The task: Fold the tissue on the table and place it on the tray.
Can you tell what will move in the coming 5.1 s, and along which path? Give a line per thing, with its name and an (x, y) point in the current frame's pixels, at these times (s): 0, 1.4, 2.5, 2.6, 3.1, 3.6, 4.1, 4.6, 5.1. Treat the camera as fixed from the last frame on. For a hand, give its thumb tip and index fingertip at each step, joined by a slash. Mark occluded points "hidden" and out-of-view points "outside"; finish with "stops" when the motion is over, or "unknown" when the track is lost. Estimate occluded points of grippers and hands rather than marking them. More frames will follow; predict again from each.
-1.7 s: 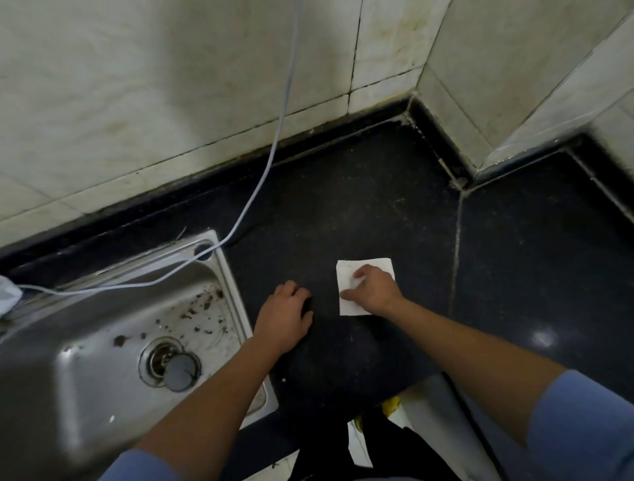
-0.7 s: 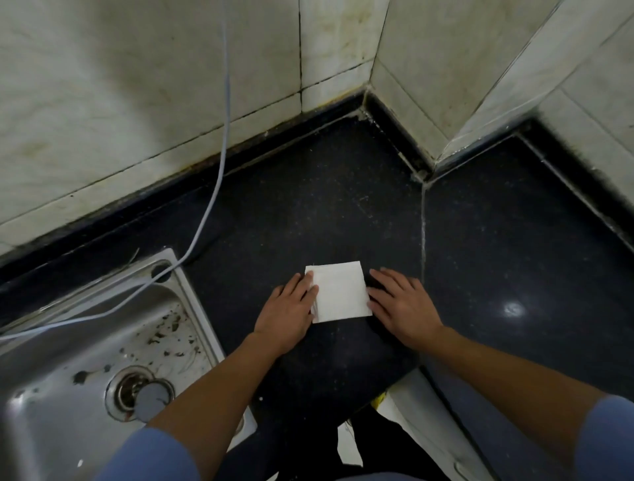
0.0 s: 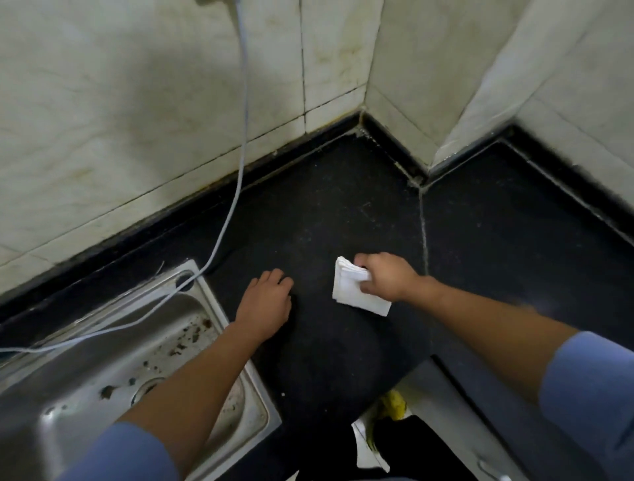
left hand: (290, 294)/(292, 280) outside unknown

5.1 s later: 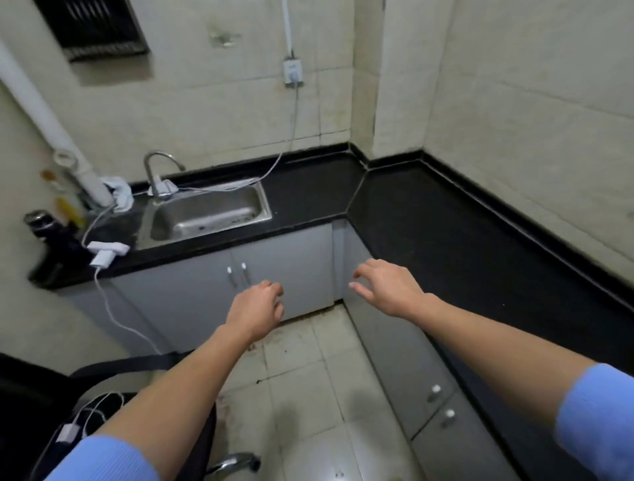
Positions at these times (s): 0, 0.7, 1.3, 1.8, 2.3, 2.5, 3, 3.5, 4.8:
white tissue: (120, 193) (120, 193) (120, 193) (120, 193) (119, 192) (116, 192) (124, 184) (208, 171) (327, 190)
left hand: (280, 299)/(282, 290) (181, 235)/(179, 232) (115, 205)/(113, 207) (102, 203)/(102, 205) (103, 215)/(103, 218) (103, 214)/(102, 217) (95, 204)/(96, 206) (172, 188)/(173, 187) (306, 186)/(305, 187)
right hand: (350, 281)/(355, 271) (228, 205)/(229, 203) (162, 190)/(162, 189) (127, 192)/(131, 192) (118, 198)/(123, 197) (116, 194)/(121, 194) (120, 172)/(121, 175) (209, 154)/(212, 157) (338, 194)/(338, 196)

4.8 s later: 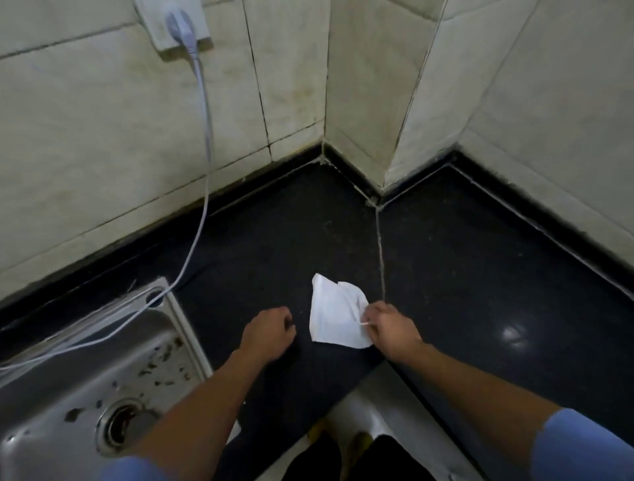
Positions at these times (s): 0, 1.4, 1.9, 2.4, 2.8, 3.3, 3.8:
white tissue: (337, 313) (322, 315) (314, 292) (313, 295) (326, 308) (324, 297) (320, 294)
left hand: (293, 323)/(290, 323) (288, 298)/(277, 304) (259, 277)/(255, 279) (318, 367)/(309, 357) (293, 383)/(298, 373) (272, 298)/(274, 296) (285, 297)/(286, 293)
right hand: (367, 326)/(363, 321) (343, 269)/(347, 265) (336, 258)/(340, 246) (386, 340)/(370, 322) (385, 337)/(381, 336) (359, 263)/(353, 259) (345, 275)/(343, 274)

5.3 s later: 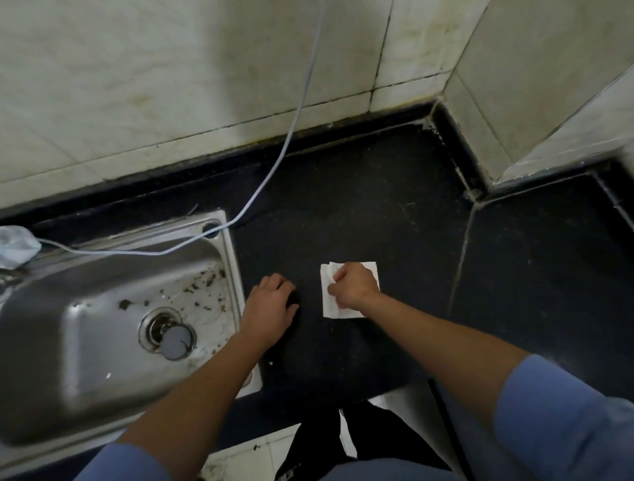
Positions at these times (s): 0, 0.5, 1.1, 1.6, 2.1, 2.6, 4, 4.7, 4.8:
white tissue: (347, 291) (347, 288) (350, 288) (349, 303) (542, 443) outside hidden hidden hidden
left hand: (297, 302)/(295, 283) (328, 296)/(330, 272) (323, 302)/(321, 270) (291, 302)/(290, 276) (418, 325)/(426, 304) outside unknown
right hand: (331, 289)/(333, 285) (367, 278)/(362, 267) (359, 281)/(359, 252) (351, 295)/(354, 287) (512, 387)/(528, 382) outside unknown

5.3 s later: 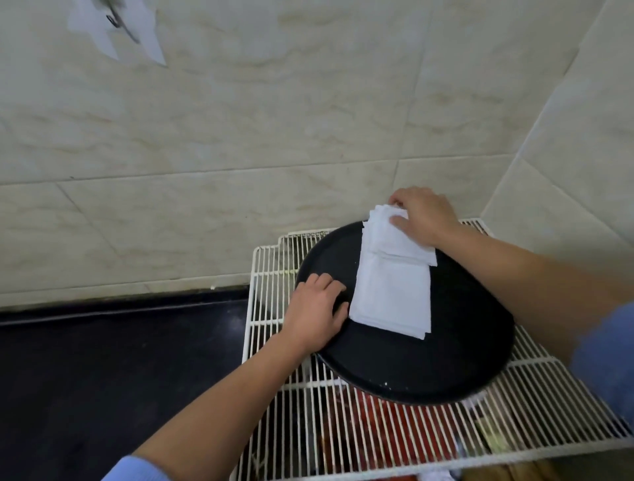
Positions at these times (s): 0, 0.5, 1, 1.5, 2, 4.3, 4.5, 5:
white tissue: (400, 238) (406, 242) (407, 262) hidden hidden hidden hidden hidden
left hand: (347, 303)/(343, 289) (346, 301)/(342, 283) (148, 422)/(143, 410) unknown
right hand: (394, 215)/(394, 202) (372, 243)/(380, 213) (194, 309)/(198, 288) outside unknown

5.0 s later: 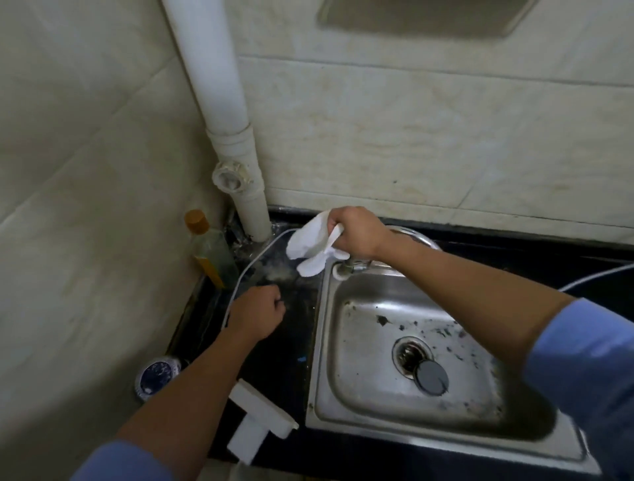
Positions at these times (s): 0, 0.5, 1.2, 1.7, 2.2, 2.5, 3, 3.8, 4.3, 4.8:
white tissue: (316, 244) (563, 368) outside outside outside outside outside outside outside outside
left hand: (282, 298)/(279, 300) (428, 352)/(419, 343) outside outside outside outside outside outside outside outside
right hand: (335, 243)/(331, 237) (588, 368)/(592, 362) outside outside outside outside outside outside outside outside

